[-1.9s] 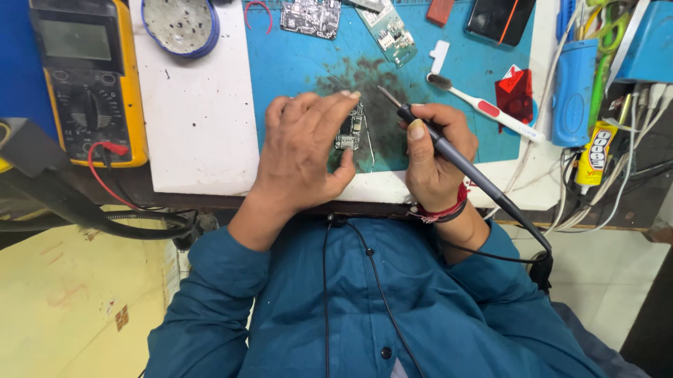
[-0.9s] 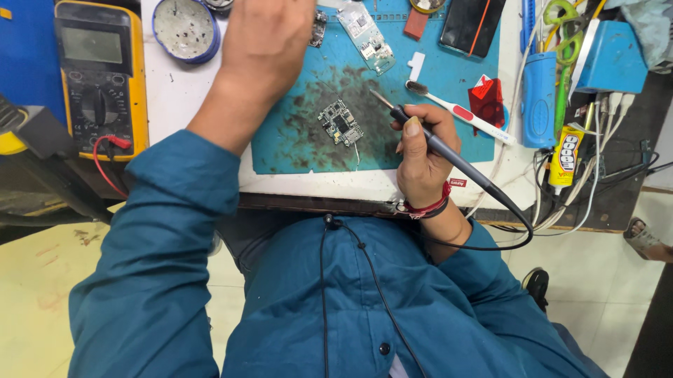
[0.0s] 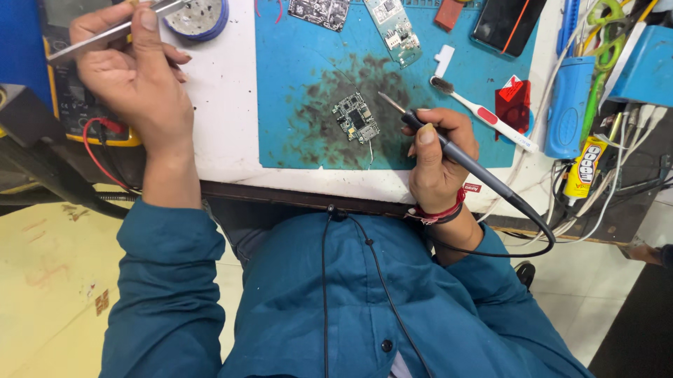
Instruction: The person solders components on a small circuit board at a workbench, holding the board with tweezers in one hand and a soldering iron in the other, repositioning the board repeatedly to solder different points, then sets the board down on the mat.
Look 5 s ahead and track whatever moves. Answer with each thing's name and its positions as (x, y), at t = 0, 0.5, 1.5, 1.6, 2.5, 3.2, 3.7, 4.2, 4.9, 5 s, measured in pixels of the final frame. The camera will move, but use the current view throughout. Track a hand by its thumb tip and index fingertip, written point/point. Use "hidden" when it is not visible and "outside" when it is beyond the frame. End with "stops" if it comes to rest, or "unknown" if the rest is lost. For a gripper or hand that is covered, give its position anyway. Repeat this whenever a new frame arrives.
small dark circuit board: (355, 118) (355, 118) (355, 118) (355, 118) (332, 127) stops
gray soldering iron: (463, 159) (453, 163) (438, 159) (432, 159) (424, 168) (418, 169) (411, 170) stops
metal tweezers: (116, 33) (119, 34) (100, 44) (127, 60) (271, 113) stops
left hand: (145, 16)/(130, 18) (150, 19)/(135, 21) (124, 28)/(114, 33) (158, 52)/(148, 55) (298, 110)/(287, 105) stops
right hand: (426, 129)/(425, 116) (416, 135)/(416, 121) (404, 132)/(407, 115) (397, 131)/(403, 112) (375, 133)/(379, 129) (363, 133)/(368, 128) (357, 131)/(363, 126) stops

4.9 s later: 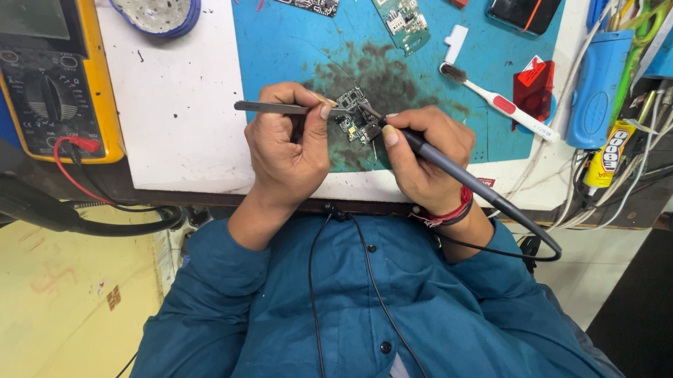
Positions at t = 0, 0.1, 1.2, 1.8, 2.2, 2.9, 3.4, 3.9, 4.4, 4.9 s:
gray soldering iron: (451, 168) (452, 166) (456, 168) (461, 167) (463, 166) (432, 176) (445, 163) (449, 186) stops
right hand: (391, 126)/(396, 120) (391, 126)/(397, 119) (395, 127)/(402, 122) (400, 127)/(404, 122) (400, 126)/(406, 122) (396, 126)/(403, 107) (412, 129)/(426, 101) (398, 137)/(404, 132) stops

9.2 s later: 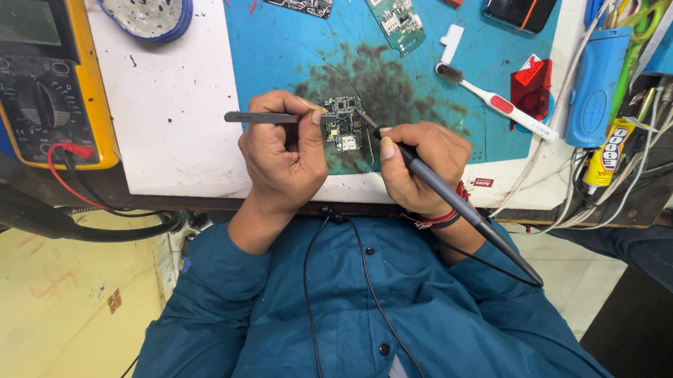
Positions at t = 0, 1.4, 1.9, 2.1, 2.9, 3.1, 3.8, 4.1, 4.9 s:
gray soldering iron: (439, 186) (433, 181) (446, 191) (445, 190) (444, 190) (444, 189) (460, 178) (485, 167) (484, 163)
metal tweezers: (283, 118) (284, 118) (294, 122) (301, 124) (301, 123) (301, 123) (298, 122) (303, 113) (297, 103)
left hand: (314, 110)/(301, 106) (317, 110)/(302, 106) (325, 114)/(309, 109) (328, 117)/(314, 112) (329, 116)/(316, 109) (330, 116)/(317, 109) (330, 114)/(316, 107) (331, 107)/(317, 100) (328, 97)/(314, 92)
right hand: (386, 137)/(392, 137) (386, 137)/(404, 122) (387, 143)/(396, 139) (387, 141)/(396, 137) (384, 138)/(395, 137) (385, 138)/(395, 137) (405, 135)/(410, 130) (435, 119)/(444, 113) (440, 119)/(442, 114)

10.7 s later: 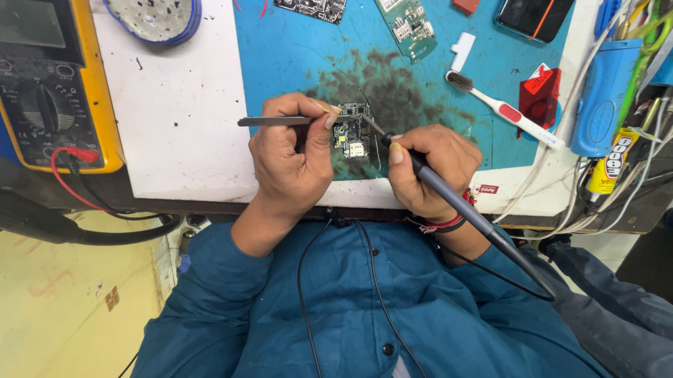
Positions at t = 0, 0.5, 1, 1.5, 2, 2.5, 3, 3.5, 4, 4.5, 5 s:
small dark circuit board: (351, 129) (351, 129) (351, 125) (353, 110) (363, 116) stops
gray soldering iron: (447, 193) (448, 193) (456, 189) (383, 150) (437, 175) (463, 180) (467, 186) (454, 197) (452, 194) stops
metal tweezers: (298, 120) (296, 116) (293, 107) (269, 101) (278, 101) (288, 105) (296, 108) (298, 110) (296, 110) (296, 110) (303, 111)
left hand: (330, 114)/(315, 107) (326, 109)/(311, 104) (323, 101)/(309, 95) (303, 94)/(286, 86) (313, 94)/(296, 88) (320, 100)/(307, 92) (329, 103)/(313, 97) (334, 106)/(320, 101) (332, 106)/(316, 102) (334, 107)/(318, 102) (338, 108)/(324, 101)
right hand: (394, 141)/(403, 145) (393, 140)/(402, 143) (397, 132)/(404, 126) (363, 133)/(370, 88) (399, 130)/(412, 97) (412, 136)/(409, 131) (417, 141)/(417, 140) (402, 149)/(407, 151) (399, 148)/(403, 150) stops

